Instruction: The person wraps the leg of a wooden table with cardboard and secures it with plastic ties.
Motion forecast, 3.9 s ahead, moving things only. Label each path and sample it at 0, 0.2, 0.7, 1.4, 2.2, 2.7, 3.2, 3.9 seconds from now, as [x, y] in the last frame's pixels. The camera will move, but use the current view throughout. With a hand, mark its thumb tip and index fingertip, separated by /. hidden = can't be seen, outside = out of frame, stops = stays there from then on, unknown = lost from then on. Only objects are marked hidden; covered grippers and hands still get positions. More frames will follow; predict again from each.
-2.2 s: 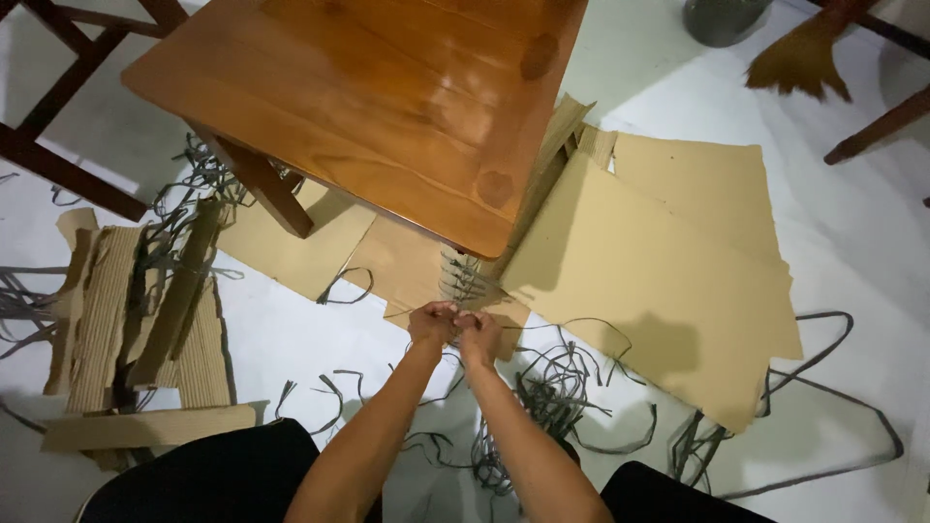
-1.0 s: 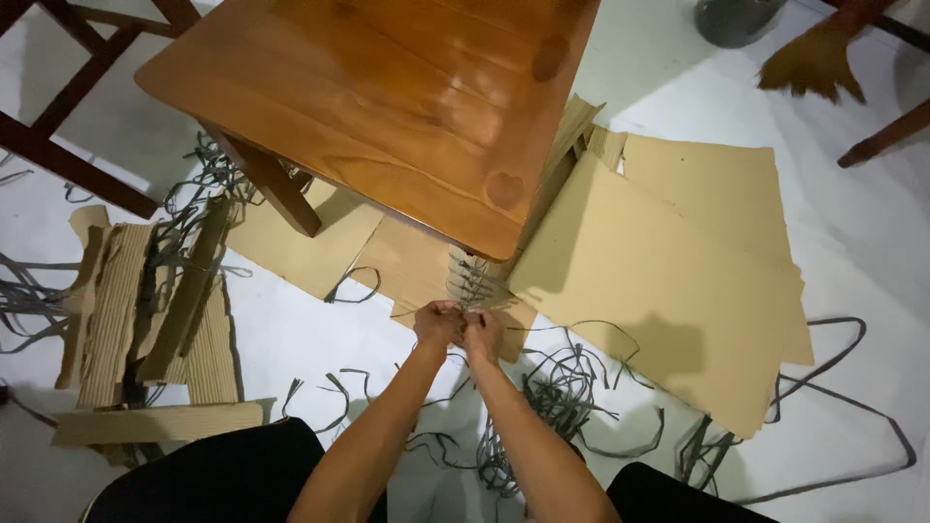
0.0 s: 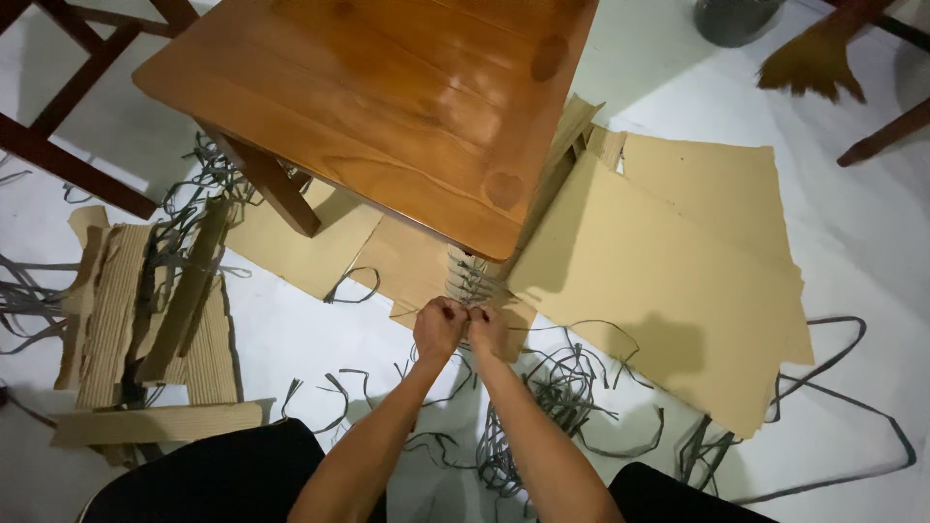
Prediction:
gray plastic tie: [466, 311] [466, 307] [466, 305] [470, 292] [470, 292] [470, 292] hidden hidden
gray plastic tie: hidden hidden hidden [563, 365] [470, 365] [477, 316] [472, 300] [470, 296]
left hand: [460, 307]/[454, 311] [457, 304]/[452, 308] [453, 303]/[450, 305] [470, 386]/[462, 389] [472, 393]/[482, 389] [429, 321]/[434, 316] [441, 284]/[444, 276] [436, 284]/[433, 284]
right hand: [473, 307]/[469, 313] [484, 308]/[480, 308] [484, 306]/[478, 308] [566, 364]/[568, 361] [466, 359]/[469, 375] [530, 313]/[526, 322] [511, 292]/[511, 282] [502, 296]/[495, 291]

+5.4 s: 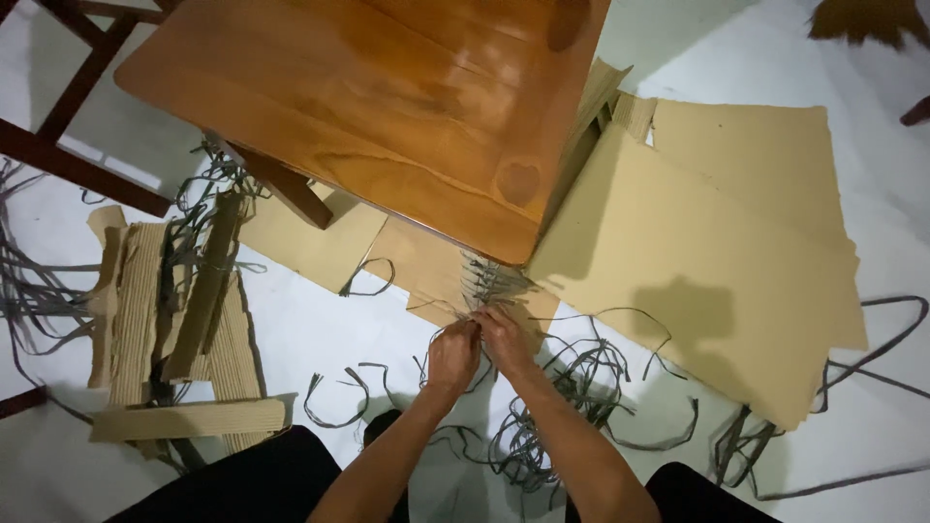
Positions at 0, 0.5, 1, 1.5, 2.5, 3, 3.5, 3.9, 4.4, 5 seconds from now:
gray plastic tie: [475, 320] [470, 309] [475, 313] [473, 310] [486, 303] [480, 301] stops
left hand: [475, 336]/[476, 330] [473, 324]/[474, 306] [475, 318]/[463, 314] [469, 313]/[473, 314] [458, 296]/[460, 297] [457, 292]/[460, 296] [473, 298]/[469, 301] [471, 299]/[476, 301] [476, 309]/[477, 310] [471, 300]/[475, 304]
right hand: [483, 328]/[474, 314] [481, 326]/[473, 317] [480, 323]/[480, 316] [482, 317]/[480, 310] [515, 302]/[515, 291] [493, 298]/[495, 300] [492, 301]/[488, 302] [485, 307]/[478, 308] [481, 307]/[479, 310] [487, 300]/[483, 304]

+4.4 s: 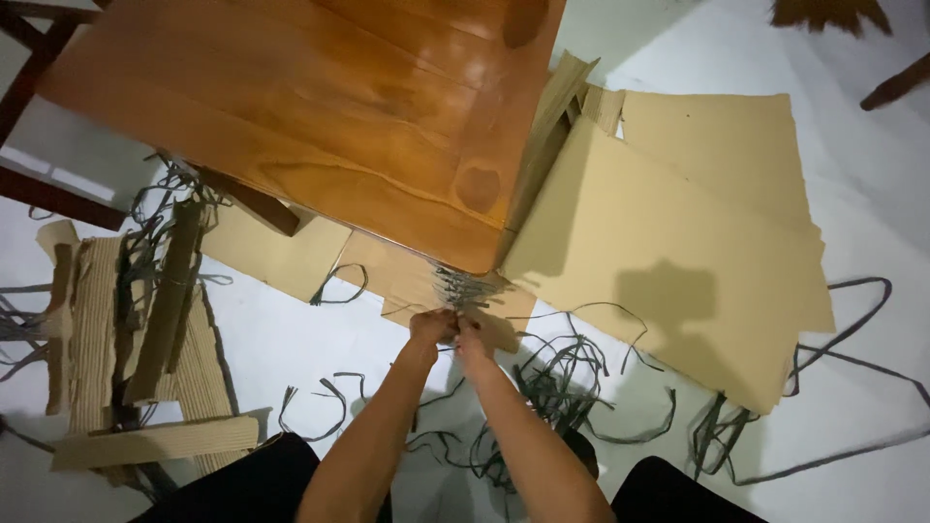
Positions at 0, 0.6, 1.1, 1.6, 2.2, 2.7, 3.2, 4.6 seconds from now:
gray plastic tie: [456, 320] [457, 315] [457, 314] [459, 313] [459, 309] [458, 312] [463, 298] [463, 298]
short gray plastic tie: [362, 384] [362, 384] [362, 384] [362, 384] [362, 384] [362, 384] [362, 384] [417, 405]
left hand: [454, 317]/[456, 318] [449, 309]/[453, 313] [446, 307]/[444, 310] [453, 310]/[449, 313] [452, 312]/[441, 307] [451, 316]/[440, 313] [438, 344]/[432, 342] [425, 412]/[424, 402]
right hand: [460, 315]/[458, 318] [464, 308]/[461, 313] [465, 309]/[460, 311] [462, 310]/[459, 318] [472, 305]/[470, 312] [478, 306]/[477, 307] [526, 327]/[528, 328] [508, 355]/[510, 346]

